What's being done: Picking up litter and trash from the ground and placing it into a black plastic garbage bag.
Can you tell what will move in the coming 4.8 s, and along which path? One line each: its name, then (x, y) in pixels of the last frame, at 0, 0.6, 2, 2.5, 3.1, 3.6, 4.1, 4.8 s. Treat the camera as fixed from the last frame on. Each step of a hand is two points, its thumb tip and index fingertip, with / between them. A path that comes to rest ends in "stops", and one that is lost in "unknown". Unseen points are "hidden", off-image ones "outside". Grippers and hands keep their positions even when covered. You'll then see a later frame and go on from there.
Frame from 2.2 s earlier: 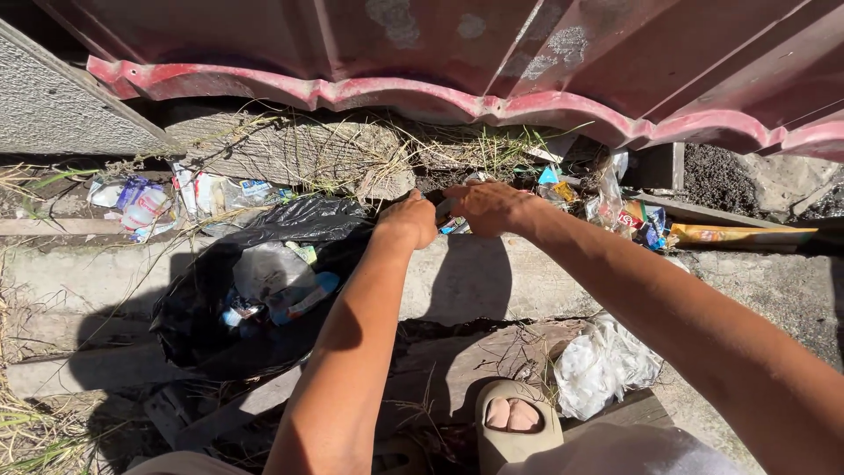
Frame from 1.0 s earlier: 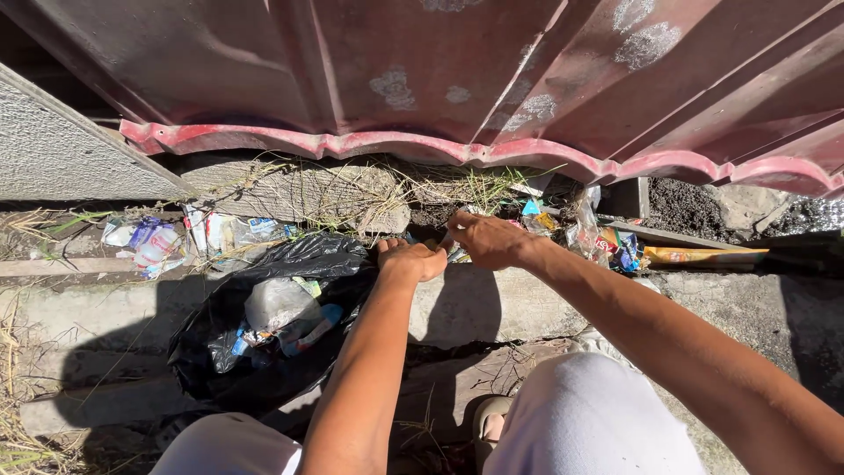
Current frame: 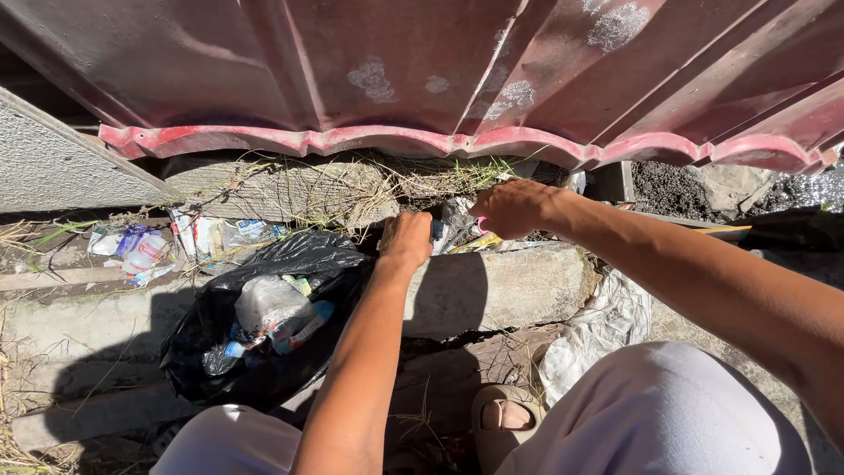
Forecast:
crumpled clear plastic piece: (456, 220) (456, 220) (449, 221) (443, 220) (407, 202) (363, 220) (299, 278) (280, 301)
left hand: (423, 245)/(425, 239) (431, 251)/(426, 251) (436, 232)/(439, 227) (426, 218)/(433, 191) (386, 196)/(396, 201) (363, 217)/(360, 224) (305, 275)/(301, 280) (268, 320)/(247, 305)
right hand: (478, 229)/(483, 221) (494, 234)/(473, 231) (469, 225)/(465, 222) (470, 218)/(458, 212) (438, 203)/(426, 193) (384, 223)/(386, 193) (343, 266)/(339, 243) (381, 282)/(381, 278)

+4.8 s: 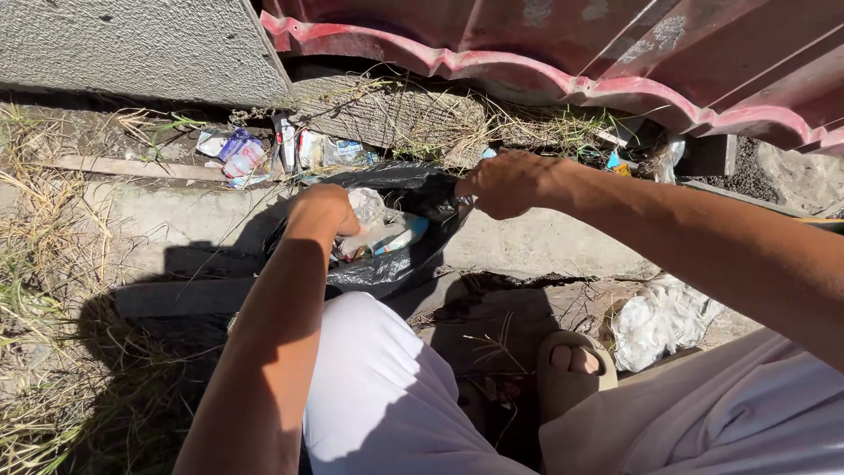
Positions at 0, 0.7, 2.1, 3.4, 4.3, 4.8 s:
light blue and orange wrapper: (617, 164) hidden hidden (516, 157) (407, 236) (407, 236)
left hand: (352, 232)/(330, 217) (483, 164)/(485, 158) (559, 190)/(553, 188) (504, 155)/(507, 146) (428, 193)/(411, 170) (518, 170)/(522, 170)
right hand: (477, 202)/(473, 201) (601, 155)/(592, 154) (631, 168)/(633, 181) (521, 136)/(517, 131) (523, 129)/(526, 132) (596, 154)/(596, 157)

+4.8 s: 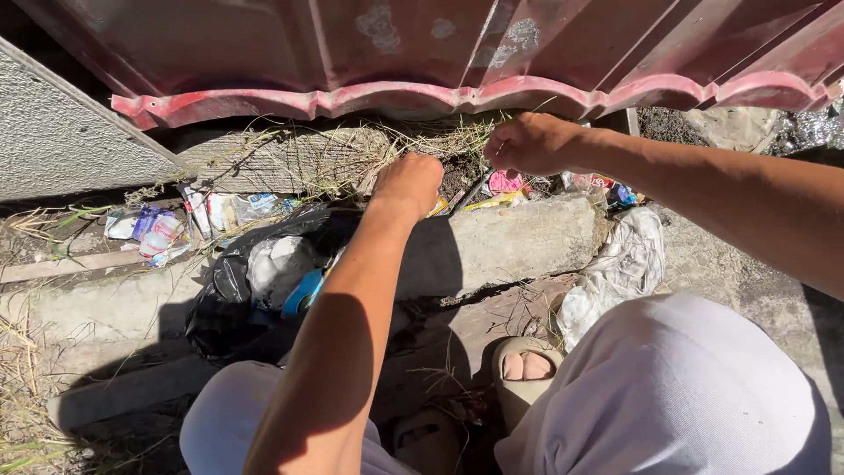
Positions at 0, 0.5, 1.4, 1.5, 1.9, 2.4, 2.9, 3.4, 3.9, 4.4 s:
pink patterned wrapper: (505, 182) (505, 182) (505, 182) (505, 182) (505, 182) (500, 191) (496, 187) (491, 187) (490, 194) (492, 180)
left hand: (422, 190)/(428, 188) (468, 204)/(468, 201) (478, 217)/(475, 219) (477, 217)/(474, 221) (485, 222)/(476, 220) (488, 221)/(471, 222) (478, 196)/(466, 193) (470, 201)/(460, 198) (469, 204)/(461, 198) (483, 190)/(476, 178)
right hand: (489, 160)/(494, 161) (518, 189)/(516, 189) (512, 223)/(510, 209) (509, 224)/(508, 207) (510, 226)/(511, 207) (504, 205)/(510, 204) (500, 202)/(494, 197) (493, 206)/(492, 201) (494, 202)/(492, 206) (506, 177)/(501, 170)

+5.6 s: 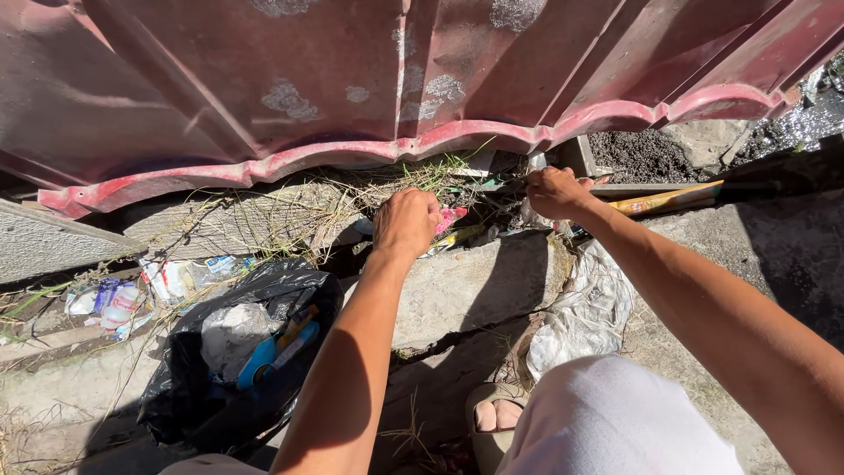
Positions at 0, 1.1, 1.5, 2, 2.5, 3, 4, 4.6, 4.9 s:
pink patterned wrapper: (448, 218) (457, 226) (442, 198) (393, 178) (386, 190) (389, 192) (371, 189) (352, 228) (302, 260)
long clear plastic wrapper: (535, 185) (471, 205) (453, 173) (419, 134) (405, 153) (425, 202) (409, 189) (397, 220) (359, 253)
left hand: (432, 220)/(434, 221) (444, 222)/(448, 211) (429, 203)/(420, 195) (392, 172)/(385, 172) (380, 178)/(376, 166) (403, 193)/(403, 187) (379, 198)/(387, 192) (353, 230)/(346, 198) (303, 255)/(302, 219)
right hand: (532, 190)/(526, 196) (475, 198)/(474, 193) (438, 180)/(435, 166) (453, 181)/(434, 152) (431, 192)/(431, 189) (427, 176)/(423, 176) (397, 190)/(385, 168) (371, 219)/(365, 194) (330, 232)/(324, 224)

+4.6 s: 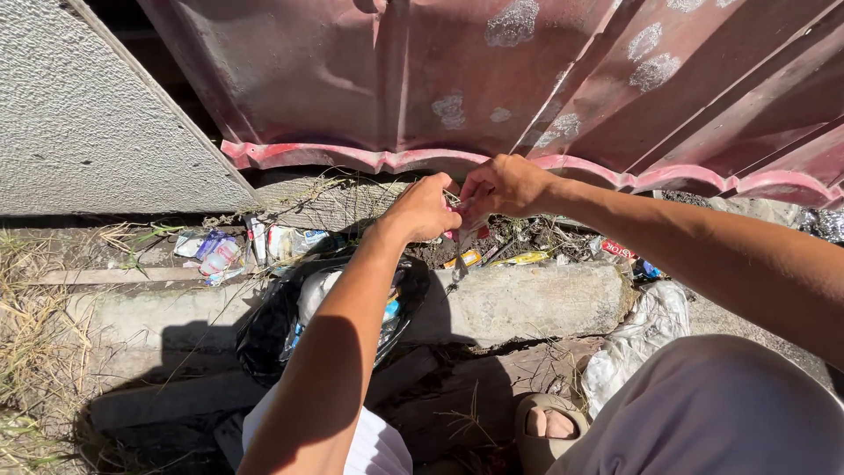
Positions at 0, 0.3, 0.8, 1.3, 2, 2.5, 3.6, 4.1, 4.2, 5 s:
pink patterned wrapper: (455, 220) (408, 239) (359, 271) (349, 287) (358, 298) stops
long clear plastic wrapper: (468, 228) (427, 251) (395, 283) (392, 297) (401, 283) stops
left hand: (453, 223)/(447, 196) (409, 235)/(408, 204) (355, 265)/(356, 244) (330, 289)/(328, 276) (362, 264)/(358, 244) (430, 246)/(427, 229) (542, 294)/(538, 278) (549, 294)/(555, 276) (547, 292)/(551, 278) (568, 289)/(557, 277)
right hand: (472, 216)/(467, 195) (432, 221)/(424, 213) (376, 253)/(376, 245) (368, 283)/(364, 272) (394, 262)/(385, 251) (477, 233)/(471, 219) (588, 289)/(583, 284) (601, 292)/(597, 281) (604, 291)/(597, 283) (621, 278)/(612, 274)

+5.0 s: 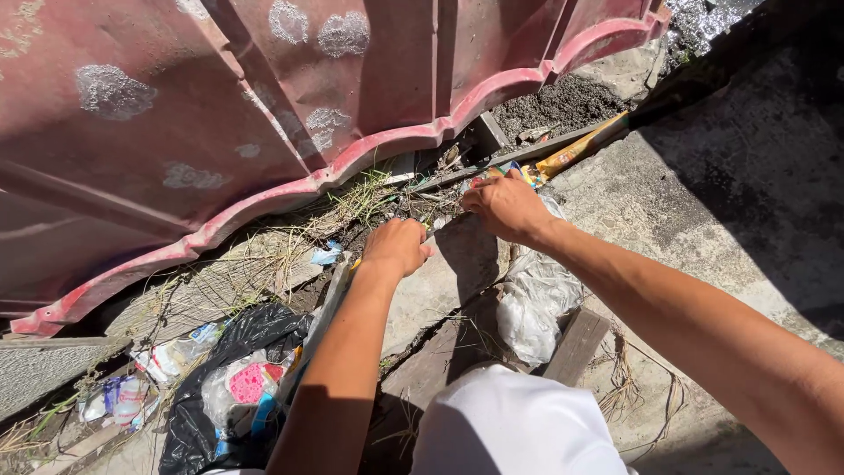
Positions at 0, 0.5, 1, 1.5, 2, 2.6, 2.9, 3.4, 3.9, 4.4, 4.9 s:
dark blue foil wrapper: (512, 170) (512, 170) (512, 170) (512, 170) (512, 170) (514, 166) (527, 166) (521, 162) (508, 154) (506, 134) (541, 117)
left hand: (433, 251)/(422, 244) (466, 227)/(464, 209) (483, 215)/(482, 197) (482, 211)/(480, 193) (482, 211)/(481, 192) (491, 199)/(488, 179) (518, 192)/(507, 149) (503, 169)/(500, 144) (488, 153)/(488, 146) (489, 131)/(490, 124) (521, 112)/(513, 113)
right hand: (478, 211)/(469, 211) (528, 189)/(521, 185) (510, 195)/(517, 196) (513, 198)/(525, 206) (512, 197)/(524, 206) (526, 184)/(539, 186) (547, 180)/(550, 187) (547, 164)/(540, 176) (534, 152)/(538, 128) (533, 137)/(534, 133) (567, 116)/(571, 115)

